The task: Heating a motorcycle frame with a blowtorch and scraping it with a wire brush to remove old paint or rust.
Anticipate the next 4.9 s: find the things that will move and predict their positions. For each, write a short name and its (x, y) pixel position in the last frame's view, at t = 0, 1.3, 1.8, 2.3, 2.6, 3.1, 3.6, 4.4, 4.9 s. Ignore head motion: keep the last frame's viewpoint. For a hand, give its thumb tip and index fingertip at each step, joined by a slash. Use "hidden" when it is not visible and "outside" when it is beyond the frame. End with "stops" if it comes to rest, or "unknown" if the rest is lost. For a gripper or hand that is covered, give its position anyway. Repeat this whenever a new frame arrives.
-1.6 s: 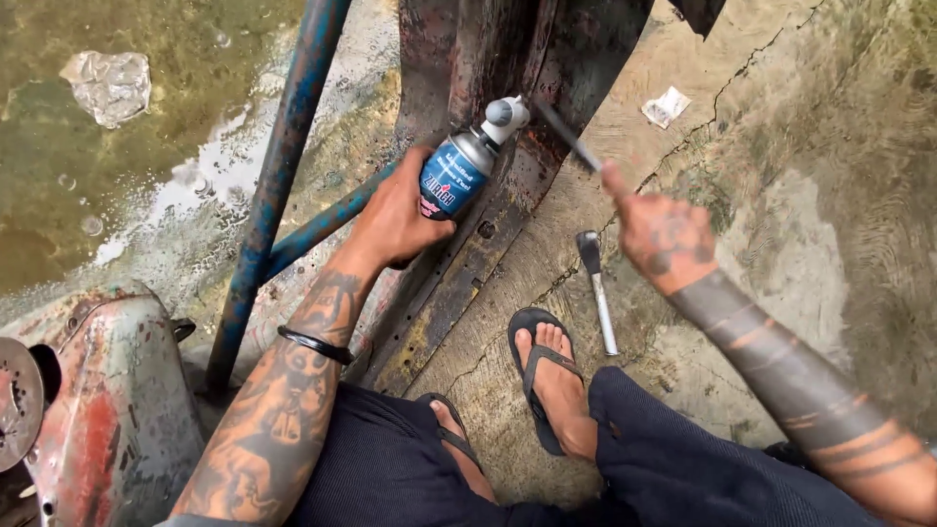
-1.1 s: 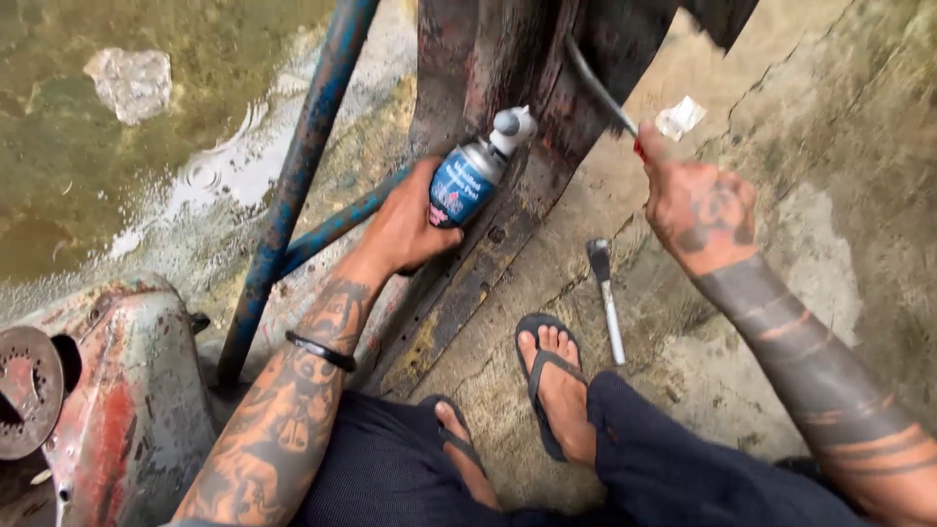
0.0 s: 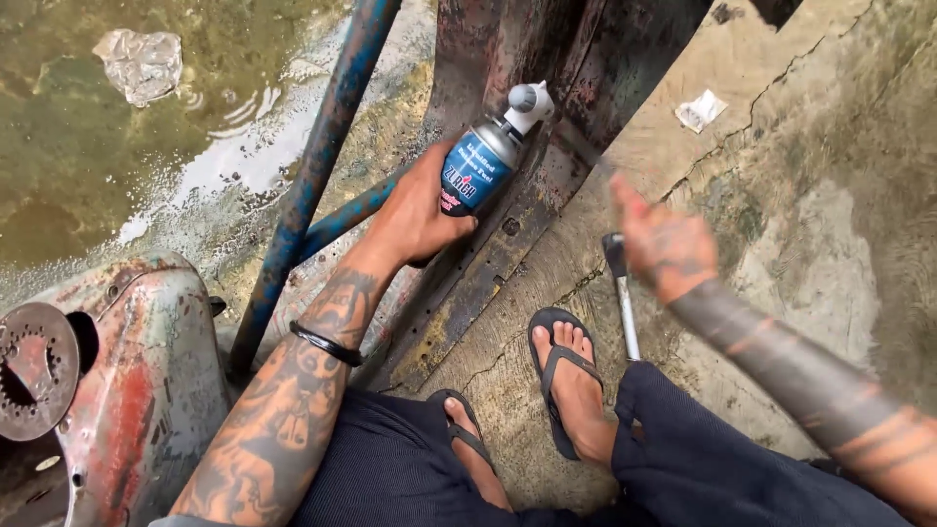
wire brush with red handle: (600, 164) (657, 89) (596, 181) (618, 157) (618, 138) (630, 142) (604, 185) (629, 116) (599, 186)
left hand: (475, 223)/(455, 140) (476, 226)/(460, 147) (473, 230)/(455, 150) (478, 235)/(460, 156) (480, 233)/(463, 154) (472, 234)/(461, 159) (479, 238)/(464, 161) (471, 241)/(454, 166) (474, 223)/(455, 150)
right hand: (639, 210)/(625, 188) (660, 146)/(705, 178) (640, 228)/(625, 181) (660, 220)/(636, 195) (668, 186)/(647, 159) (648, 215)/(628, 193) (647, 224)/(631, 193) (667, 180)/(650, 161) (650, 229)/(634, 210)

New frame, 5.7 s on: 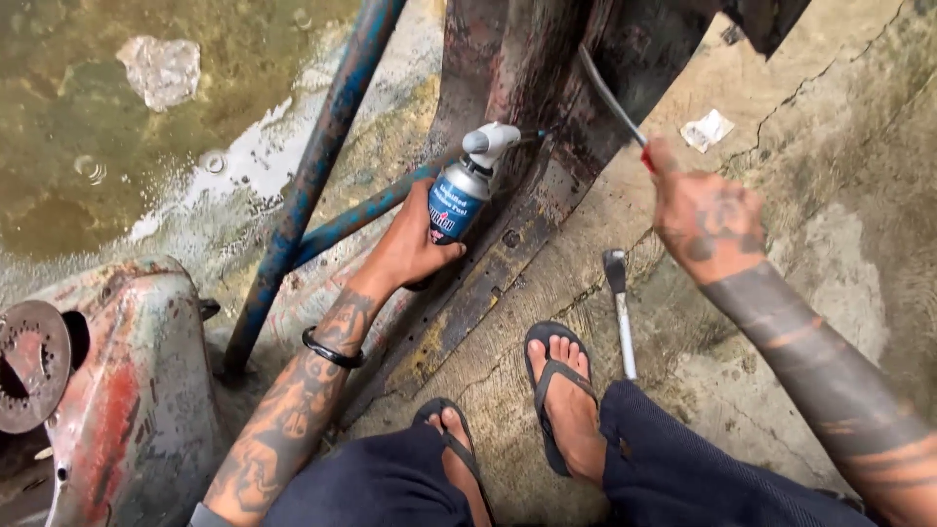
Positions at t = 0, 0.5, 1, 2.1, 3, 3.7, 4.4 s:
butane blowtorch with blue canister: (463, 192) (472, 190) (472, 194) (483, 204) (473, 209) (475, 203) (473, 221)
wire brush with red handle: (630, 124) (601, 190) (594, 204) (581, 213) (586, 186) (567, 209) (622, 224)
left hand: (467, 254)/(440, 189) (477, 250)/(448, 184) (480, 252)/(447, 189) (494, 254)/(460, 195) (486, 257)/(449, 197) (489, 260)/(454, 200) (487, 276)/(455, 213)
right hand: (630, 206)/(657, 159) (624, 243)/(620, 212) (629, 249)/(627, 216) (587, 271)/(598, 234) (583, 249)/(583, 206) (584, 271)/(586, 232) (631, 285)/(632, 239)

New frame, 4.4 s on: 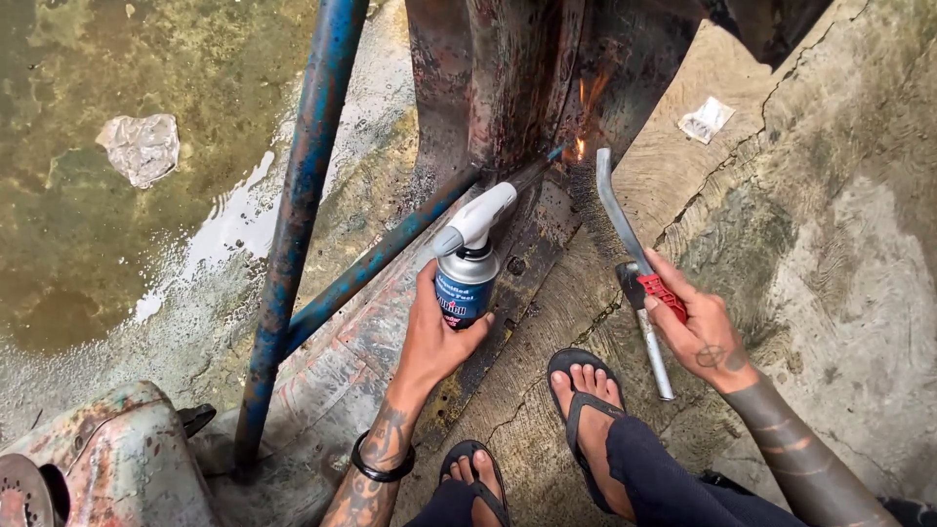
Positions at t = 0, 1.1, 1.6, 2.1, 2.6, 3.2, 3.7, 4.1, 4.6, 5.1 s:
butane blowtorch with blue canister: (467, 265) (472, 276) (473, 277) (473, 277) (452, 269) (446, 268) (449, 269) stops
wire brush with red handle: (630, 242) (641, 247) (642, 244) (643, 244) (649, 245) (651, 251) (658, 248) (678, 239) stops
left hand: (491, 322)/(447, 259) (497, 329)/(451, 264) (497, 329)/(453, 267) (498, 329)/(453, 265) (484, 321)/(435, 267) (481, 319)/(428, 266) (481, 320)/(431, 267) stops
right hand: (651, 307)/(643, 257) (665, 300)/(660, 250) (666, 301)/(662, 251) (669, 301)/(665, 251) (673, 305)/(671, 255) (677, 310)/(674, 258) (683, 313)/(683, 259) (700, 299)/(702, 252) stops

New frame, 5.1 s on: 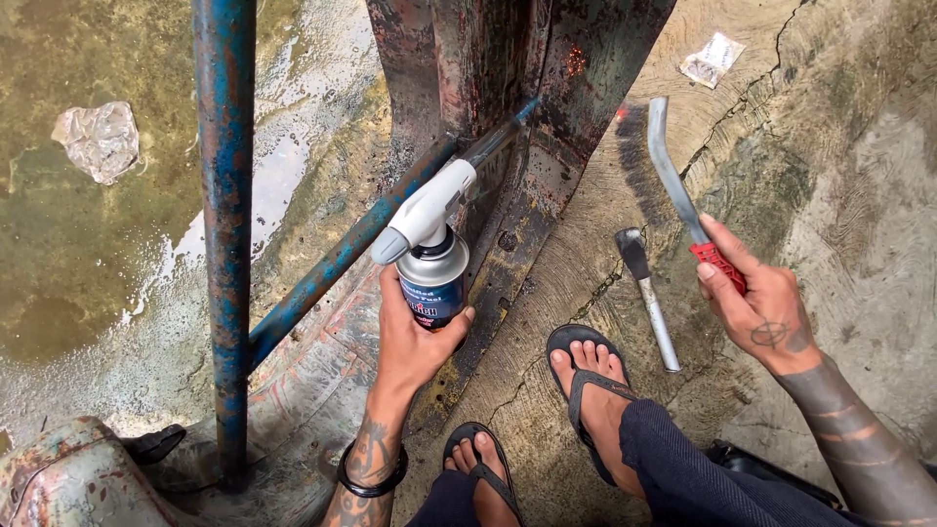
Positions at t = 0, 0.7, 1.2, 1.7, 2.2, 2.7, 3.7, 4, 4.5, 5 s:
butane blowtorch with blue canister: (432, 255) (435, 256) (434, 258) (435, 253) (435, 255) (442, 262) (460, 260) (464, 268) (459, 266) (457, 257)
wire brush with red handle: (682, 202) (682, 189) (704, 187) (671, 218) (645, 242) (671, 254) (621, 157) (619, 164) (600, 166) (587, 176)
left hand: (472, 311)/(416, 255) (473, 312)/(418, 256) (472, 312)/(418, 258) (476, 310)/(423, 258) (474, 311)/(417, 252) (477, 316)/(417, 248) (483, 318)/(439, 258) (482, 323)/(441, 263) (480, 323)/(439, 264) (482, 307)/(438, 254)
right hand: (707, 273)/(710, 220) (706, 254)/(708, 200) (720, 248)/(727, 193) (683, 287)/(686, 229) (673, 314)/(668, 257) (699, 330)/(694, 270) (701, 207)/(665, 174) (708, 253)/(677, 211) (626, 229)/(658, 218) (625, 226)/(627, 200)

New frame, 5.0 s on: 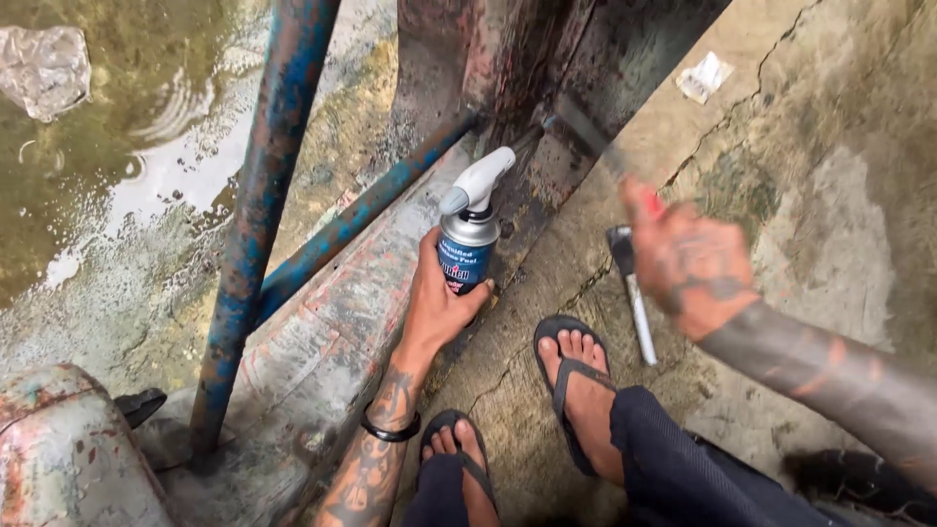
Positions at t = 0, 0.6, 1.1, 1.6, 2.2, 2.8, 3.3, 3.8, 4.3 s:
wire brush with red handle: (612, 158) (592, 167) (616, 102) (587, 169) (590, 168) (635, 98) (644, 72) (628, 86) (601, 119)
right hand: (646, 209)/(646, 186) (634, 216)/(614, 181) (639, 173)/(642, 141) (635, 209)/(615, 163) (637, 205)/(616, 157) (671, 118)/(728, 132) (675, 96)/(740, 130) (708, 125)/(696, 142) (653, 129)/(667, 126)

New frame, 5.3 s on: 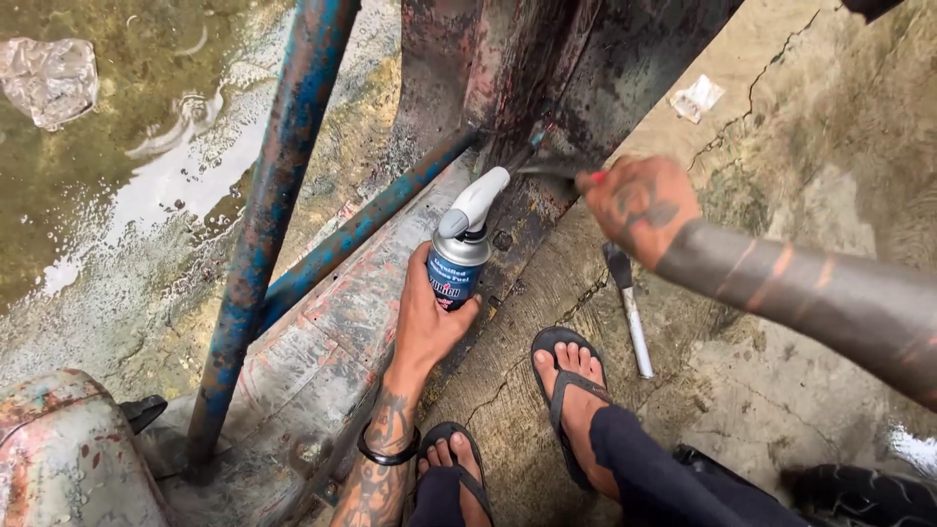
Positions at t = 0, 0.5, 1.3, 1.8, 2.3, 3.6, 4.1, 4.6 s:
butane blowtorch with blue canister: (460, 246) (468, 250) (458, 252) (453, 249) (454, 247) (473, 197) (479, 189) (469, 210)
wire brush with red handle: (568, 176) (573, 180) (569, 181) (600, 150) (622, 179) (588, 197) (589, 169) (580, 207)
left hand: (478, 308)/(436, 247) (484, 302)/(443, 244) (477, 311)/(435, 250) (475, 308)/(431, 249) (479, 303)/(430, 244) (491, 261)/(444, 197) (494, 255)/(448, 190) (493, 273)/(440, 210)
right hand: (628, 189)/(640, 193) (626, 196)/(600, 178) (614, 170)/(643, 192) (610, 230)/(608, 243) (650, 245)/(641, 237) (614, 260)/(618, 216) (619, 245)/(616, 196) (610, 268)/(607, 225)

